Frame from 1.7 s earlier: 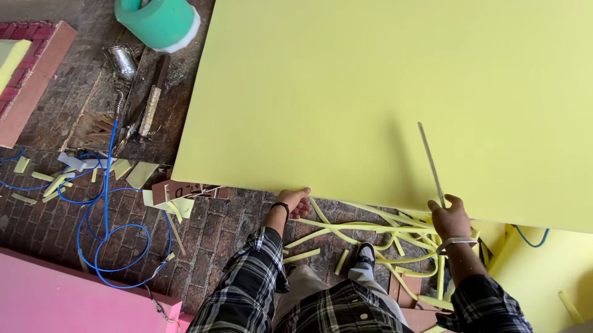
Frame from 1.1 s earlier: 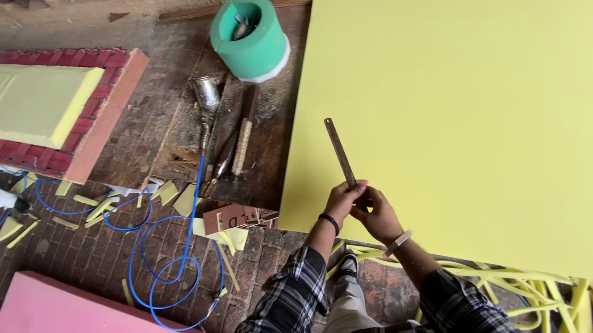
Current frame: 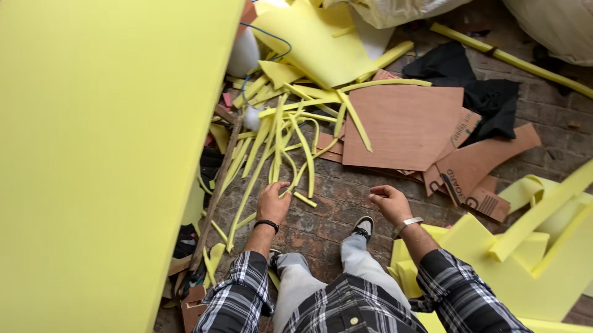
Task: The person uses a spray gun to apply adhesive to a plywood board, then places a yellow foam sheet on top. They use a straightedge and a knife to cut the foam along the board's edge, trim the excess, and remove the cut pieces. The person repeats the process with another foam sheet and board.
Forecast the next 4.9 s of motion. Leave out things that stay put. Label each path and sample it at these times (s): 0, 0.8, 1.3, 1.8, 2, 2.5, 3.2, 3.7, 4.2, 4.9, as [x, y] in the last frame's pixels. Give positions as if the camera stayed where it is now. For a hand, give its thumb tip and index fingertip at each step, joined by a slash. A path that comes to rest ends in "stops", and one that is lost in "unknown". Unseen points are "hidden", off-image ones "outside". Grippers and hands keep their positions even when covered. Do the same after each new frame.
curved plywood board printed 'PLYWOOD & BLOCK': [402, 127] [402, 127] [396, 96] [389, 152] [378, 155] [347, 126] [96, 30] [104, 106] outside [116, 233]
curved plywood board printed 'GOLD' and 'Face Veneer': [449, 131] [449, 131] [477, 113] [492, 172] [466, 185] [461, 138] outside outside [188, 18] [188, 18]
left hand: [288, 189]/[286, 181] [339, 142]/[340, 141] [349, 121]/[354, 102] [357, 121]/[369, 116] [351, 120]/[357, 119] [334, 115]/[337, 115] outside [14, 196]/[20, 183] outside outside
right hand: [368, 192]/[370, 187] [386, 156]/[400, 162] [413, 123]/[414, 126] [439, 151]/[439, 154] [437, 157]/[435, 164] [441, 137]/[439, 142] [160, 3]/[160, 13] [167, 70]/[168, 81] outside [147, 139]/[138, 131]

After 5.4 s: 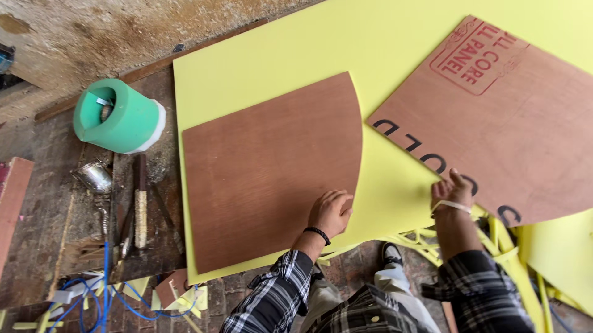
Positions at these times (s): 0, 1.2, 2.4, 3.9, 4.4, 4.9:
curved plywood board printed 'PLYWOOD & BLOCK': [271, 171] [285, 167] [248, 102] [288, 150] stops
curved plywood board printed 'GOLD' and 'Face Veneer': [500, 120] [477, 72] stops
metal spray gun: [99, 191] [99, 191] [99, 191] [86, 177] [88, 175] [21, 186]
blue air hose: [106, 296] [106, 296] [106, 296] [106, 296] [106, 296] [87, 290]
left hand: [350, 209]/[347, 195] [313, 226]/[296, 223] [220, 213]/[225, 210] [144, 186]/[143, 193] [146, 180]/[146, 187] [124, 194]/[120, 196]
right hand: [456, 171]/[451, 176] [407, 194]/[401, 184] outside [215, 226]/[218, 189] [217, 230]/[217, 193] [173, 222]/[186, 192]

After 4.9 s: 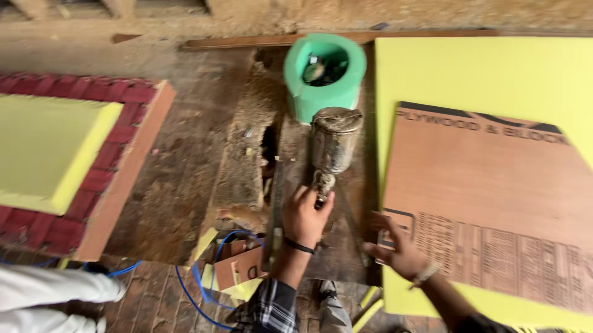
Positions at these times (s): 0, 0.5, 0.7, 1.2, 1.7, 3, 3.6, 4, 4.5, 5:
metal spray gun: [329, 162] [557, 194] [543, 173] [530, 131] outside outside [579, 212] [552, 226] outside outside
blue air hose: [199, 287] [276, 300] [345, 321] [381, 293] [427, 281] [423, 327] [388, 298] [394, 293] [454, 302] [469, 299]
left hand: [331, 193]/[318, 192] [475, 282]/[469, 235] [430, 312]/[424, 310] [406, 302]/[393, 298] [453, 288]/[442, 284] outside/[455, 324] [395, 301]/[389, 289] [402, 299]/[398, 284] [467, 307]/[461, 290] [478, 303]/[474, 290]
right hand: [366, 245]/[374, 209] [485, 217]/[504, 194] [492, 195]/[506, 175] [485, 158]/[498, 140] [586, 161]/outside [562, 313]/[576, 288] [515, 234]/[534, 214] [499, 253]/[509, 228] outside outside

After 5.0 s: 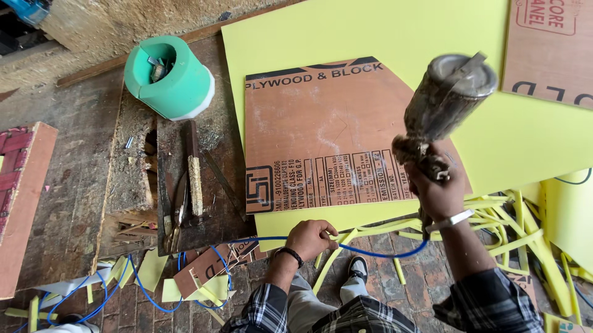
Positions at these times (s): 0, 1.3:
metal spray gun: [434, 130] [499, 140]
blue air hose: [340, 245] [373, 249]
left hand: [334, 247]/[333, 236] [369, 251]/[366, 243]
right hand: [410, 168]/[426, 142] [467, 169]/[487, 147]

